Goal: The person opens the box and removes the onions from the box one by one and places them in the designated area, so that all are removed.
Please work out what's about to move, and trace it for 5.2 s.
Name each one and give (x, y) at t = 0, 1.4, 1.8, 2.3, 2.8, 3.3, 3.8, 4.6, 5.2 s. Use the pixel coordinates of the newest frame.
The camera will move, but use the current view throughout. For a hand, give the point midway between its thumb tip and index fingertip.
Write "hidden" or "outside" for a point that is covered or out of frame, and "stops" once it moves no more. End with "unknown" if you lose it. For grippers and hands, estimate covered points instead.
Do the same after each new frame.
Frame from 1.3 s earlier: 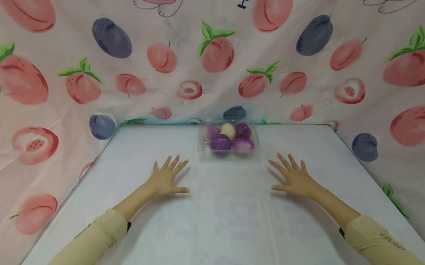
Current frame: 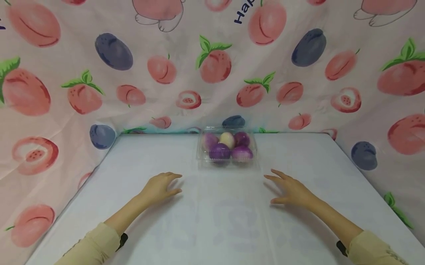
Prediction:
left hand: (182, 184) (191, 169) (191, 161) (191, 153) (195, 154) (199, 154) (199, 155) stops
right hand: (268, 189) (239, 172) (227, 169) (213, 161) (206, 153) (200, 155) (199, 155) (202, 156) (204, 160)

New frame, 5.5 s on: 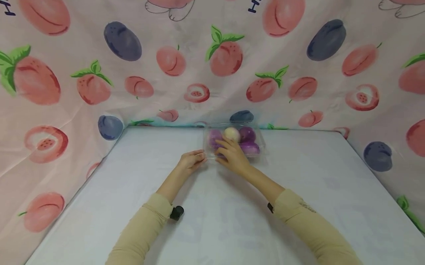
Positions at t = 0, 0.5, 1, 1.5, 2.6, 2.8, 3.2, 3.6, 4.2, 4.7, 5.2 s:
left hand: (208, 153) (201, 156) (201, 162) (213, 169) (237, 163) stops
right hand: (218, 158) (239, 161) (264, 164) (269, 158) (264, 161) (265, 162) (265, 159) (264, 159) (264, 158) (263, 159) (263, 155)

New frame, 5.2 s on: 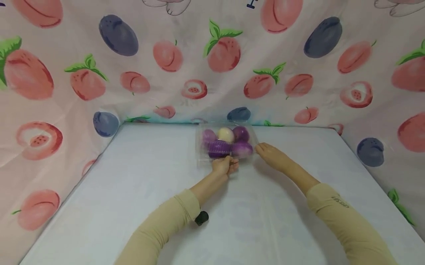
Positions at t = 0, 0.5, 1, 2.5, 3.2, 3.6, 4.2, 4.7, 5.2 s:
clear plastic clamshell box: (226, 144) (226, 143) (227, 144) (227, 144) (227, 144) (227, 144) (230, 147) (231, 152) (230, 155)
left hand: (234, 159) (234, 158) (234, 162) (217, 157) (206, 150) (206, 148) unknown
right hand: (260, 151) (261, 143) (260, 140) (263, 124) (262, 116) (262, 113) (266, 112) (264, 109) (261, 115)

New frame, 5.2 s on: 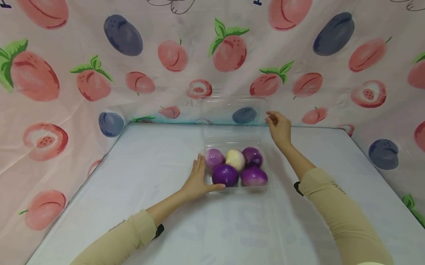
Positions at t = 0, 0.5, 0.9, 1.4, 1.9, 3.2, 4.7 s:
clear plastic clamshell box: (236, 156) (236, 157) (236, 158) (237, 162) (238, 165) hidden hidden
right hand: (268, 115) (267, 121) (265, 124) (265, 132) (263, 138) (268, 143) (257, 180)

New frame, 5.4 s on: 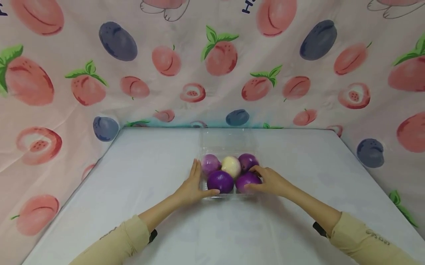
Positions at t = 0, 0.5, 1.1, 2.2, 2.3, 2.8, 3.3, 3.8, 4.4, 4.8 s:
large bright purple onion: (248, 183) (246, 182) (246, 179) (258, 174) (258, 173) (268, 171) (275, 158) (277, 159) (279, 156) (280, 154)
right hand: (248, 180) (244, 179) (243, 177) (257, 173) (258, 172) (267, 171) (275, 160) (278, 159) (279, 155) (280, 154)

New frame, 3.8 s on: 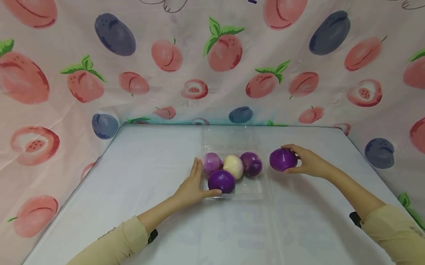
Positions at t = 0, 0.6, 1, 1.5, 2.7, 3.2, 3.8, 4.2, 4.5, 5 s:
large bright purple onion: (283, 160) (284, 156) (285, 154) (286, 155) (290, 155) stops
right hand: (283, 160) (284, 155) (285, 153) (285, 152) (266, 166) (260, 162) (253, 163) (252, 163) (252, 161) (252, 158)

